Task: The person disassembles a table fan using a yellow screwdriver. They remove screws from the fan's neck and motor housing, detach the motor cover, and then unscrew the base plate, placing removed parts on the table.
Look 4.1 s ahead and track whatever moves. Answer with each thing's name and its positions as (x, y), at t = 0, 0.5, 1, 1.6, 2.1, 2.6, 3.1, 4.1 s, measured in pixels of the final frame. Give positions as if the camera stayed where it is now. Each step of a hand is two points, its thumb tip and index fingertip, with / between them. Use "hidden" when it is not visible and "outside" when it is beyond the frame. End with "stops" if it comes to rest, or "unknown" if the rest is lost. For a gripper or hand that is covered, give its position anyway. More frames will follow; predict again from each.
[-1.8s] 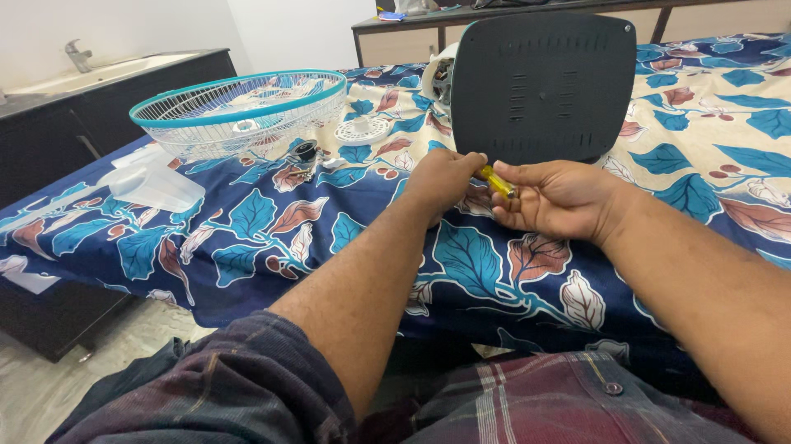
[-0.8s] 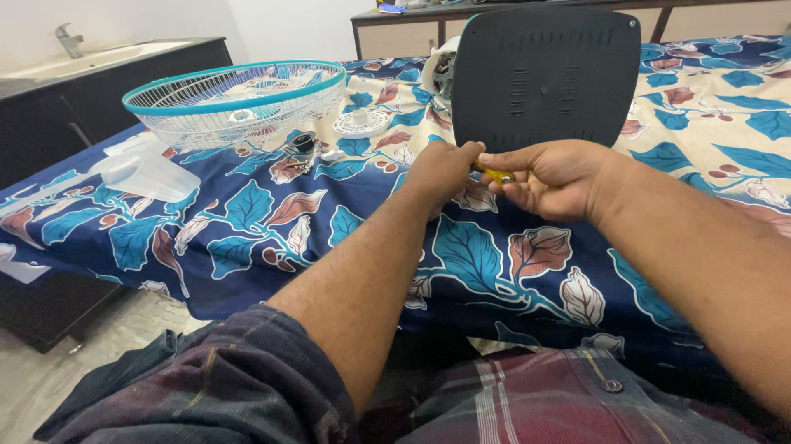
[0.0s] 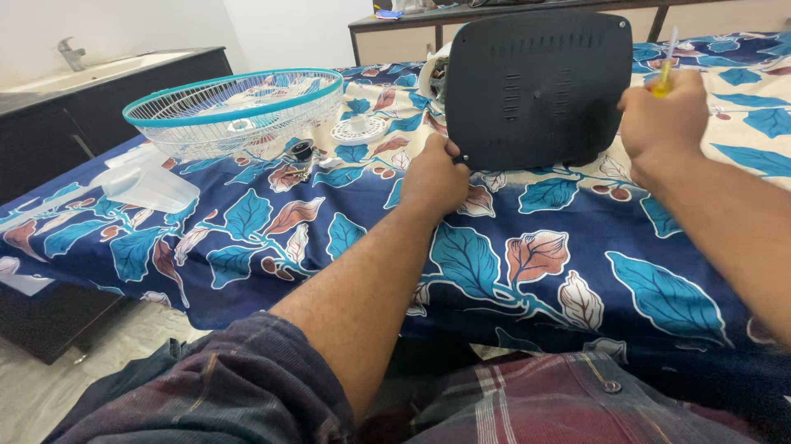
yellow screwdriver: (665, 74) (627, 109) stops
table fan body with black base: (536, 94) (530, 93) (522, 97) (522, 97) (521, 97) (521, 95) (522, 98) (514, 96)
left hand: (461, 167)/(451, 151) (464, 167)/(457, 149) (448, 159)/(438, 157) (443, 149)/(429, 153) (442, 152)/(426, 160) (441, 147)/(437, 157) (339, 157)/(320, 161) (445, 137)/(419, 142)
right hand: (623, 103)/(645, 89) (590, 131)/(612, 125) (588, 131)/(613, 134) (589, 129)/(614, 133) (589, 130)/(613, 134) (588, 128)/(612, 131) (587, 131)/(610, 135) (597, 114)/(612, 128)

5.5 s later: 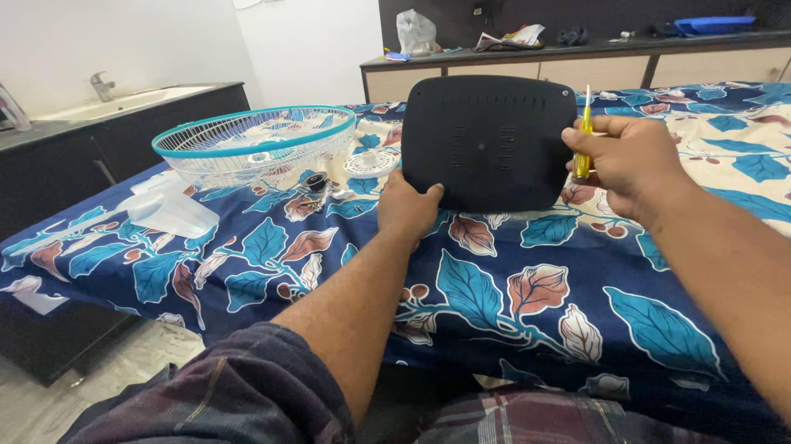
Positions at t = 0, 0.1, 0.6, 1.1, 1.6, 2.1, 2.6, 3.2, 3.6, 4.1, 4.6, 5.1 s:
yellow screwdriver: (585, 138) (575, 137) (565, 147) (564, 143) (560, 140) (558, 135) (561, 129) (565, 126) (567, 126) (594, 120) (626, 108) (612, 94)
table fan body with black base: (486, 144) (486, 145) (488, 145) (487, 147) (487, 147) (487, 145) (487, 145) (488, 144) (484, 137) (481, 144) (516, 143) (513, 146)
left hand: (440, 188)/(404, 172) (439, 187)/(405, 172) (439, 187)/(405, 172) (439, 188)/(402, 172) (439, 188)/(406, 172) (439, 187)/(406, 172) (439, 188)/(405, 173) (438, 188)/(404, 173) (573, 155)/(560, 104) (439, 167)/(429, 150) (465, 192)/(431, 142) (463, 195)/(432, 144)
right hand: (570, 135)/(575, 129) (568, 131)/(570, 130) (572, 131)/(560, 141) (572, 125)/(549, 141) (573, 125)/(549, 133) (571, 120)/(540, 134) (573, 115)/(539, 129) (573, 111)/(542, 126) (579, 104)/(553, 117) (601, 111)/(580, 117) (629, 101)/(624, 112) (614, 102)/(624, 96)

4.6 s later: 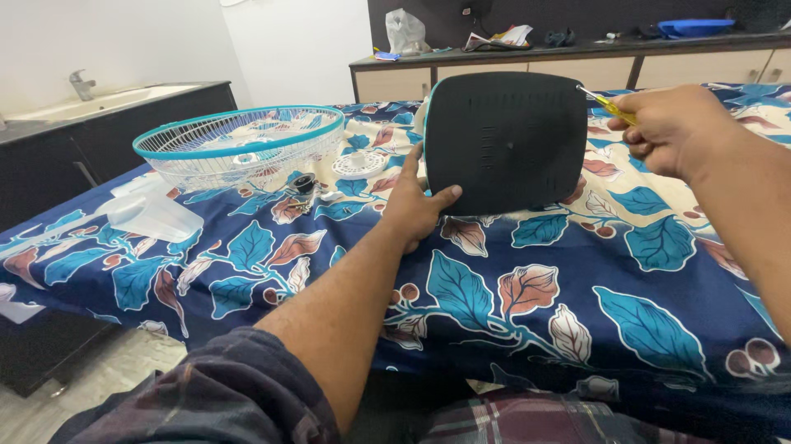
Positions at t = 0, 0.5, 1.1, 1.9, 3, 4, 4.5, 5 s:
yellow screwdriver: (614, 109) (600, 95) (597, 98) (598, 96) (599, 99) (614, 91) stops
right hand: (617, 101)/(612, 113) (602, 102)/(611, 96) (603, 92)/(599, 99) (609, 85)/(604, 93) (615, 121)/(600, 90) (643, 68)/(671, 66) (604, 85)/(638, 67) (604, 89)/(638, 65)

